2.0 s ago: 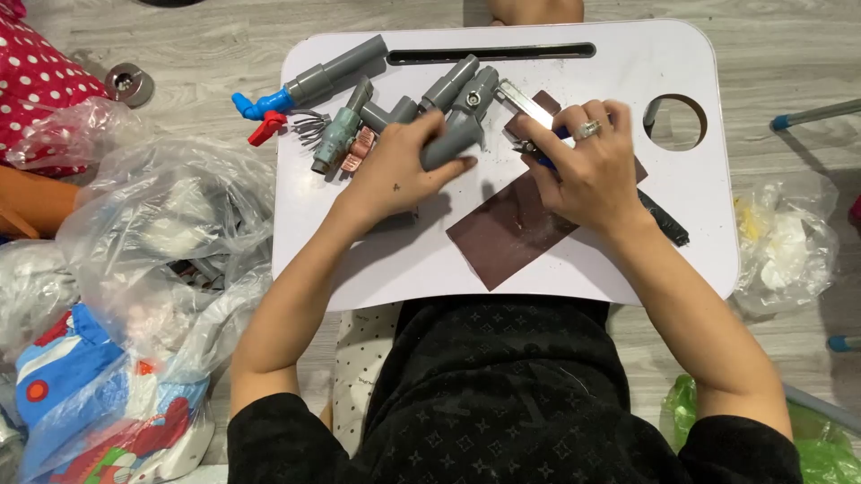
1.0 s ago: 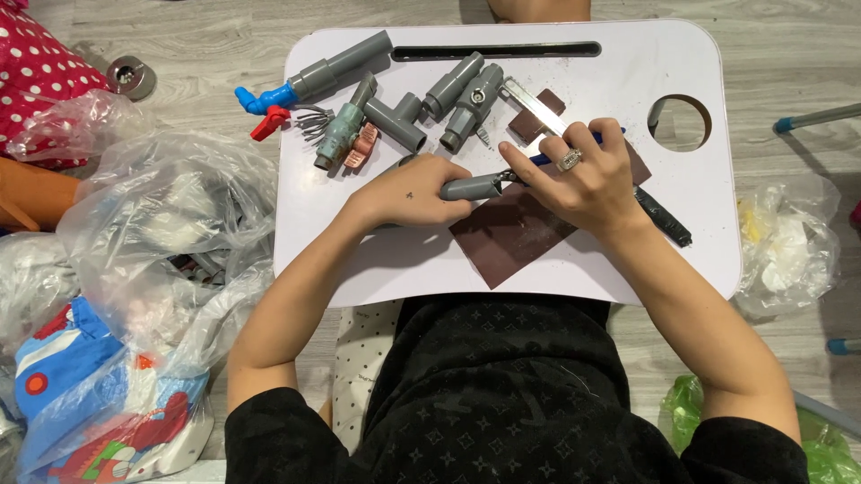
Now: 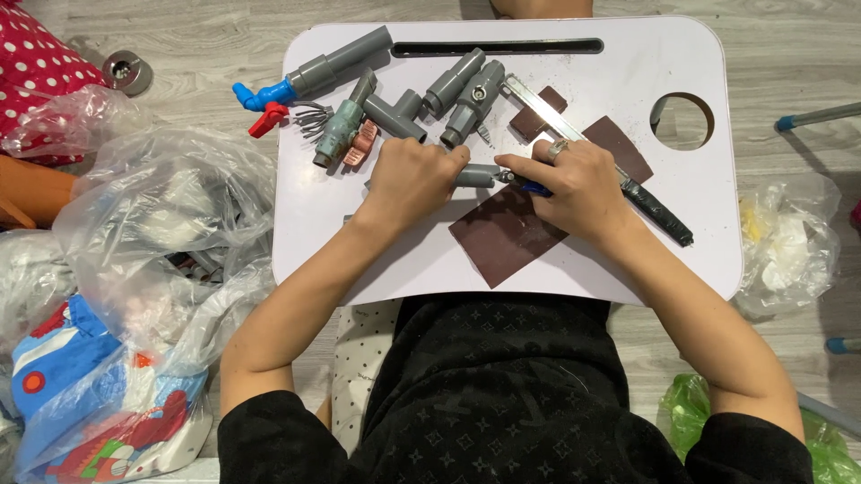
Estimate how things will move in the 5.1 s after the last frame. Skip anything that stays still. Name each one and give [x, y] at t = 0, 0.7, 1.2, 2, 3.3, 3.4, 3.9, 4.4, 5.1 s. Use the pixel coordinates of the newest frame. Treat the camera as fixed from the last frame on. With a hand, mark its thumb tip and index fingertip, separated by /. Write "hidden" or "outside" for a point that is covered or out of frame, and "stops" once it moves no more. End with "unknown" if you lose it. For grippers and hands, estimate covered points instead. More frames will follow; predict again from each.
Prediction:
gray PVC pipe with trimmed end: [461, 176] [459, 158] [455, 126] [473, 127] [477, 132] [478, 131] [473, 156] [472, 151] [471, 162]
blue-handled cutting pliers: [529, 184] [531, 170] [550, 152] [539, 140] [539, 144] [544, 145] [543, 160] [539, 157] [534, 169]
left hand: [444, 173]/[454, 155] [452, 168]/[452, 130] [460, 142]/[444, 114] [479, 138]/[465, 117] [480, 142]/[470, 123] [484, 145]/[476, 123] [479, 180]/[500, 165] [485, 166]/[460, 186] [486, 182]/[455, 195]
right hand: [528, 166]/[506, 163] [526, 168]/[507, 140] [544, 155]/[539, 118] [526, 140]/[519, 117] [531, 150]/[532, 132] [532, 150]/[536, 129] [532, 149]/[547, 139] [536, 142]/[546, 145] [530, 158]/[534, 158]

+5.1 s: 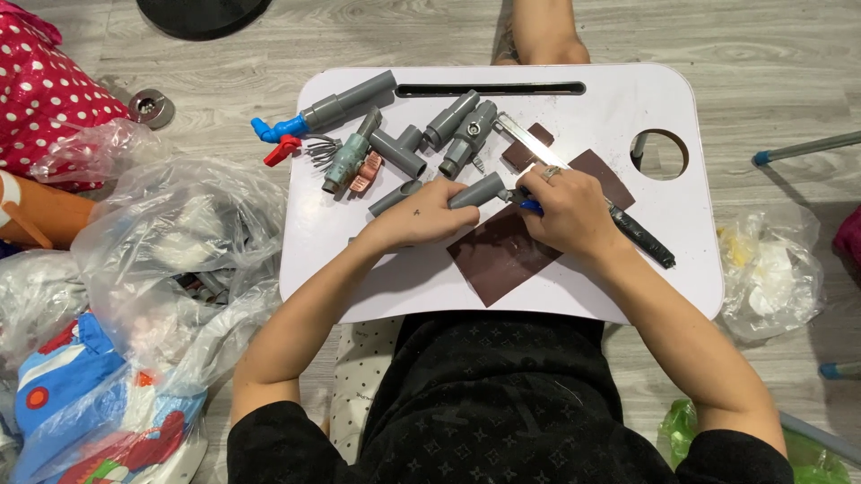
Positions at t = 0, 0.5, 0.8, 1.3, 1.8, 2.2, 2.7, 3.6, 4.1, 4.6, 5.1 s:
gray PVC pipe with trimmed end: [470, 196] [474, 185] [474, 192] [471, 194] [474, 196] [475, 181] [472, 194] [480, 179] [483, 180] [483, 193] [480, 198]
left hand: [483, 215]/[456, 226] [478, 200]/[471, 197] [484, 213]/[464, 228] [477, 211]/[466, 222] [476, 212]/[469, 215] [472, 202]/[456, 179] [476, 212]/[466, 220] [476, 198]/[462, 171] [487, 197]/[483, 195] [483, 214]/[487, 216] [476, 217]/[474, 213]
right hand: [524, 194]/[528, 194] [530, 190]/[529, 186] [523, 182]/[523, 179] [518, 194]/[514, 180] [528, 201]/[529, 200] [521, 203]/[523, 205] [516, 202]/[517, 191] [519, 204]/[526, 211] [512, 187]/[528, 176] [520, 198]/[522, 179] [510, 211]/[517, 203]

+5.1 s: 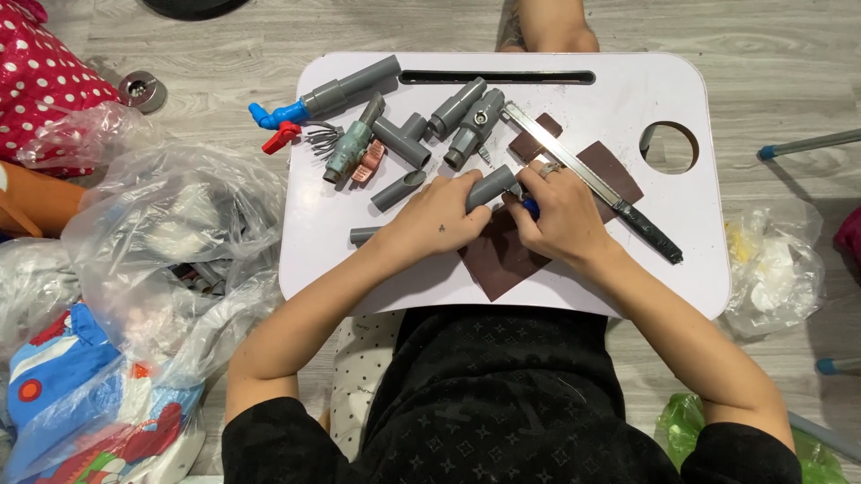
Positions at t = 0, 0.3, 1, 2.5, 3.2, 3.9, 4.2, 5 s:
gray PVC pipe with trimmed end: [483, 190] [483, 190] [485, 169] [470, 178] [472, 193] [464, 195] [461, 204] [466, 188]
blue-handled cutting pliers: [529, 203] [528, 203] [529, 191] [544, 171] [535, 195] [528, 209] [529, 217] [537, 196]
left hand: [479, 209]/[476, 205] [474, 211]/[473, 189] [477, 192]/[476, 173] [480, 190]/[458, 181] [459, 175]/[458, 179] [469, 158]/[442, 174] [471, 166]/[441, 179] [458, 167]/[453, 167]
right hand: [513, 204]/[521, 195] [521, 202]/[535, 201] [515, 186]/[535, 200] [529, 176]/[534, 142] [538, 179]/[516, 166] [520, 216]/[503, 196] [521, 234]/[492, 216] [533, 204]/[517, 183]

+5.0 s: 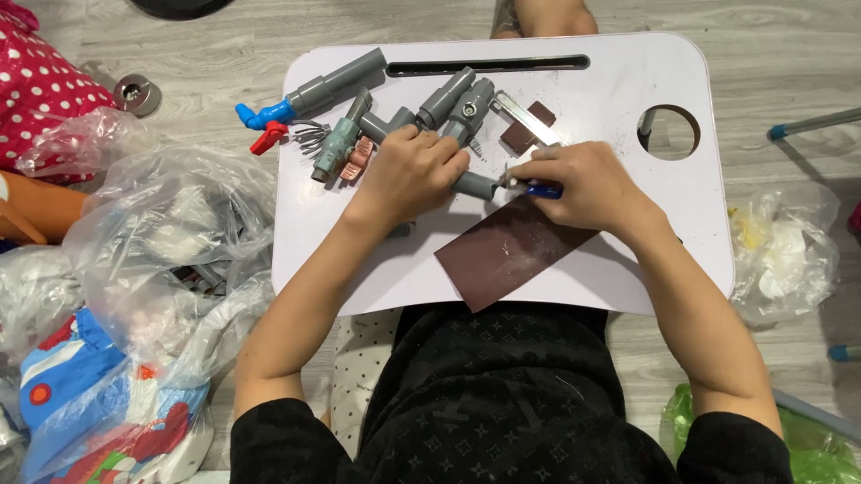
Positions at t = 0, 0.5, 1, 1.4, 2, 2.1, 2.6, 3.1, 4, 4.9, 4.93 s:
gray PVC pipe with trimmed end: [464, 181] [465, 149] [478, 141] [489, 152] [487, 170] [486, 178] [481, 175] [478, 161] [485, 186] stops
blue-handled cutting pliers: [538, 188] [557, 160] [552, 161] [547, 169] [540, 177] [539, 183] [531, 185] [529, 173] [539, 189] [531, 192] [530, 192]
left hand: [456, 160]/[450, 160] [468, 163]/[455, 141] [479, 157]/[470, 126] [488, 169]/[479, 137] [488, 199]/[480, 202] [491, 202]/[478, 205] [494, 192]/[466, 212] [493, 183]/[470, 201] [494, 228]/[451, 226] [493, 210]/[462, 226] [493, 209]/[462, 226]
right hand: [534, 197]/[516, 175] [548, 169]/[548, 137] [531, 154]/[530, 120] [525, 161]/[526, 131] [525, 170]/[529, 150] [524, 172]/[525, 147] [535, 171]/[533, 165] [524, 163]/[525, 152] [536, 179]/[508, 155] [536, 182]/[515, 165] [537, 181]/[516, 165]

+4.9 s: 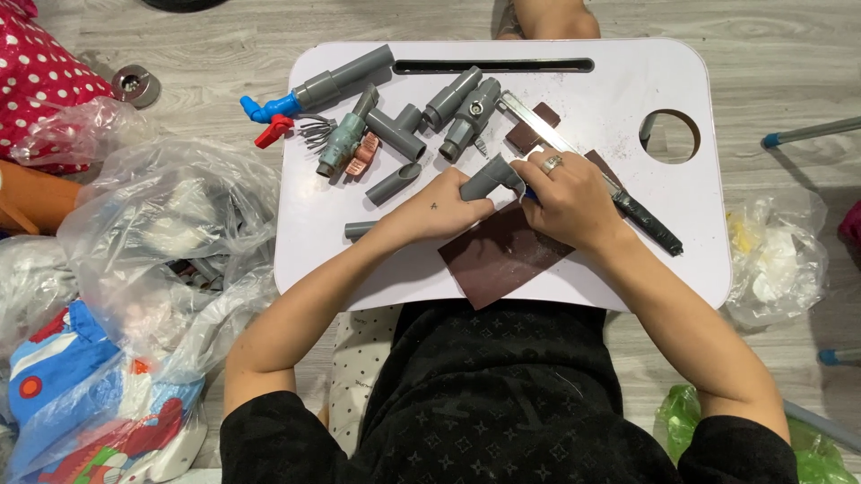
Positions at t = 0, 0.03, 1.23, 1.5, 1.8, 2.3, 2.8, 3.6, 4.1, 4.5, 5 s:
gray PVC pipe with trimmed end: [479, 183] [480, 183] [483, 176] [483, 182] [479, 181] [485, 175] [475, 177] [479, 177] [479, 163] [480, 173] [478, 175]
left hand: [491, 210]/[460, 225] [491, 209]/[461, 225] [484, 200]/[468, 214] [482, 202]/[465, 218] [476, 202]/[463, 219] [497, 200]/[478, 217] [479, 201]/[460, 214] [479, 194]/[466, 214] [456, 176]/[448, 167] [477, 191]/[474, 203] [471, 195]/[464, 212]
right hand: [534, 183]/[513, 166] [535, 182]/[514, 166] [518, 174]/[521, 168] [509, 188]/[513, 175] [508, 189]/[517, 182] [505, 176]/[514, 165] [517, 184]/[519, 172] [521, 180]/[524, 187] [515, 184]/[519, 196] [513, 185]/[511, 160] [499, 188]/[506, 156]

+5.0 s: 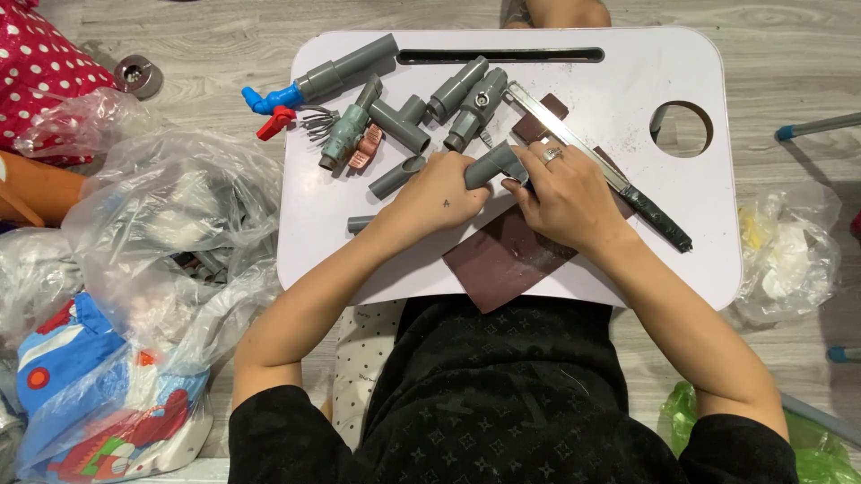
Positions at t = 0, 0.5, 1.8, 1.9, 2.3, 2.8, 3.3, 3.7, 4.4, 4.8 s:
gray PVC pipe with trimmed end: [483, 168] [486, 165] [485, 130] [486, 134] [483, 143] [484, 153] [468, 169] [473, 168] stops
blue-handled cutting pliers: [530, 184] [524, 184] [548, 151] [562, 152] [547, 169] [542, 175] [527, 185] [522, 190] [520, 201] [526, 188]
left hand: [476, 188]/[469, 205] [471, 180]/[466, 185] [497, 130]/[496, 133] [497, 136]/[489, 133] [478, 155]/[477, 135] [465, 145]/[474, 130] [463, 173]/[464, 150] [465, 156]/[469, 146] [441, 143]/[447, 145] [446, 164]/[447, 149]
right hand: [505, 181]/[512, 148] [505, 180]/[529, 177] [538, 148]/[527, 119] [543, 148]/[535, 118] [525, 164]/[527, 146] [521, 173]/[525, 154] [526, 178]/[527, 160] [508, 195]/[518, 193] [505, 210]/[521, 218] [527, 174]/[533, 170]

